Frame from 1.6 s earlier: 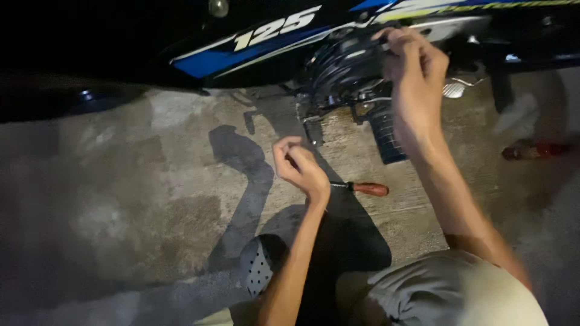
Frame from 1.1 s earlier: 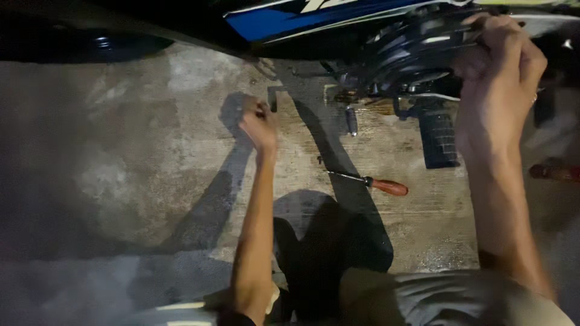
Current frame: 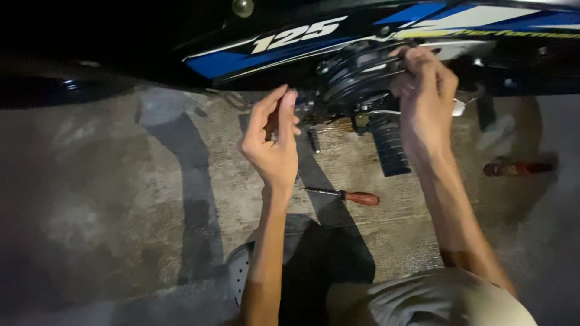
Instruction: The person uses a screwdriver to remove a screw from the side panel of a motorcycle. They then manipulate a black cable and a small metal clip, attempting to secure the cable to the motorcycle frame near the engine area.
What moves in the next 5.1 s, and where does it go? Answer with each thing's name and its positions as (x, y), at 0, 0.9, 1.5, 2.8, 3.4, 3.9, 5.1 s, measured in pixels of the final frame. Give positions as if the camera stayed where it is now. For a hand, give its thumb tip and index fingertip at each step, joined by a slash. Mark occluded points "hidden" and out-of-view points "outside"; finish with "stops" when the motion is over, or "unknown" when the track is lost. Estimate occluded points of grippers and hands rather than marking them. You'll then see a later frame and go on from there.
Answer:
small dark metal clip: (292, 91) (376, 56) (363, 71) (272, 173) (239, 102) (235, 109) (251, 101)
left hand: (292, 99)/(285, 87) (377, 65)/(370, 52) (359, 82)/(354, 73) (272, 168)/(272, 164) (239, 105)/(239, 97) (227, 113)/(227, 106) (246, 96)/(227, 81)
right hand: (416, 56)/(404, 61) (417, 61)/(397, 64) (422, 60)/(399, 65) (301, 180)/(299, 167) (271, 206)/(268, 197) (253, 195)/(248, 184) (255, 113)/(262, 104)

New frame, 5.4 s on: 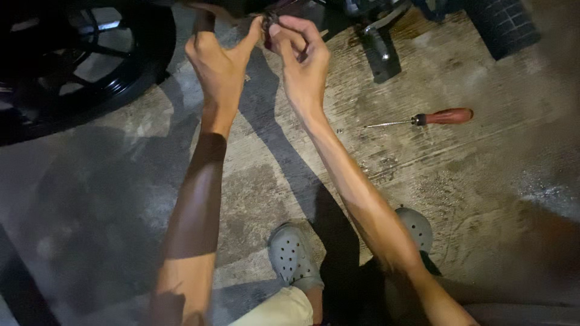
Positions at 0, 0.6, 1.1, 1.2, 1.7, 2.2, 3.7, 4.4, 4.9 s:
small dark metal clip: (269, 22) (267, 21) (266, 23) (266, 22) (258, 34) (253, 33) (257, 31) (254, 35) hidden
left hand: (258, 23)/(230, 14) (259, 21)/(229, 18) (258, 26)/(230, 27) (258, 25)/(230, 19) (252, 37)/(228, 37) (248, 38)/(228, 33) (256, 34)/(254, 25) (255, 37)/(248, 24) (239, 35)/(232, 33)
right hand: (277, 34)/(280, 23) (276, 27)/(275, 25) (272, 30)/(271, 28) (272, 27)/(274, 27) (269, 34)/(266, 34) (261, 33)/(263, 36) (264, 32)/(262, 33) (262, 35)/(260, 35) (270, 30)/(267, 36)

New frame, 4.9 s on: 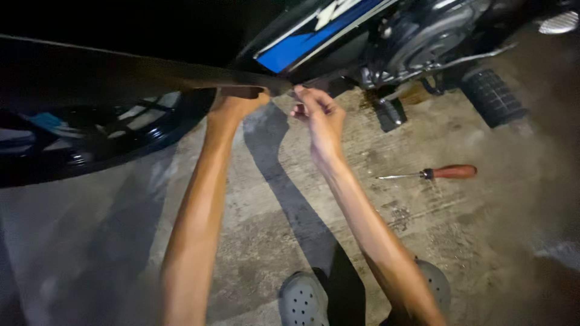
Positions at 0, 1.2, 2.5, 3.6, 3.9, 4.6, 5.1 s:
left hand: (263, 89)/(257, 87) (272, 90)/(264, 87) (258, 95)/(245, 97) (264, 83)/(256, 70) (266, 86)/(251, 71) (264, 87)/(256, 82) (285, 96)/(272, 89)
right hand: (300, 90)/(295, 93) (299, 86)/(294, 89) (301, 88)/(301, 99) (304, 84)/(305, 99) (303, 82)/(303, 100) (297, 85)/(295, 101) (312, 121)/(312, 117)

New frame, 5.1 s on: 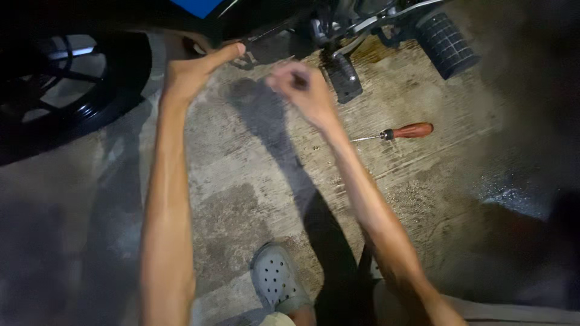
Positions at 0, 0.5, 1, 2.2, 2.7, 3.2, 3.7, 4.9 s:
small metal clip: (316, 147) (301, 133) (286, 119) (275, 93) (281, 95) (277, 97) (279, 95) (327, 108)
left hand: (237, 55)/(223, 48) (246, 54)/(227, 45) (277, 114)/(277, 109) (268, 94)/(276, 82) (271, 95)/(276, 86) (270, 95)/(271, 85) (268, 96)/(270, 86) (321, 108)/(321, 104)
right hand: (272, 83)/(273, 79) (329, 145)/(324, 131) (293, 122)/(291, 113) (297, 100)/(308, 96) (290, 109)/(296, 108) (286, 112)/(286, 102) (282, 104)/(290, 115) (352, 83)/(347, 84)

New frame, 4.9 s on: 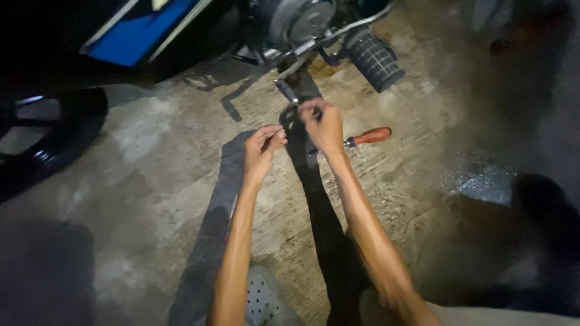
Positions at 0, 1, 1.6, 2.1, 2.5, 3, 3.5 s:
small metal clip: (283, 135) (313, 118) (279, 134) (259, 149) (254, 153) (259, 156) (260, 154)
small silver screw: hidden hidden (292, 120) (275, 143) (264, 157) stops
left hand: (280, 134)/(281, 130) (312, 117)/(310, 113) (277, 133)/(274, 129) (256, 149)/(256, 145) (249, 153)/(248, 149) (252, 155)/(252, 151) (255, 156)/(255, 152)
right hand: (306, 107)/(303, 109) (340, 53)/(344, 53) (286, 122)/(288, 117) (279, 149)/(281, 142) (264, 165)/(268, 161) (264, 165)/(268, 159) (261, 168)/(269, 161)

